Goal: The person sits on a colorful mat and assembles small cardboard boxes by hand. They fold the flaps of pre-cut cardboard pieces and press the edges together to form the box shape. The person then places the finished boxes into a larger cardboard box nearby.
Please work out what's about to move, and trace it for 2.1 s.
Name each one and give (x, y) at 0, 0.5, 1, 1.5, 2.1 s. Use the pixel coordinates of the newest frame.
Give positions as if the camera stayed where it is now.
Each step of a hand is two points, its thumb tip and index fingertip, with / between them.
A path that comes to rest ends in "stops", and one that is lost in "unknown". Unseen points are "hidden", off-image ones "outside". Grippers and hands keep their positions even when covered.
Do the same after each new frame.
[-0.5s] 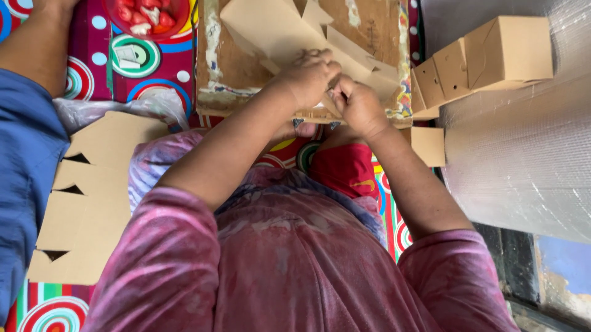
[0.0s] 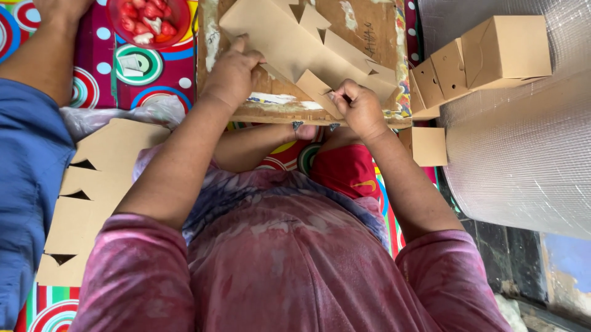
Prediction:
partly folded brown cardboard box blank: (309, 53) (322, 53) (332, 54) (336, 57) (340, 55)
left hand: (249, 73)/(261, 64) (297, 87)/(303, 83) (308, 90)/(312, 90) (312, 87)/(312, 87) (316, 87)/(325, 82)
right hand: (331, 95)/(338, 100) (331, 91)/(339, 98) (326, 95)/(331, 99) (329, 93)/(334, 97) (334, 101)/(334, 79)

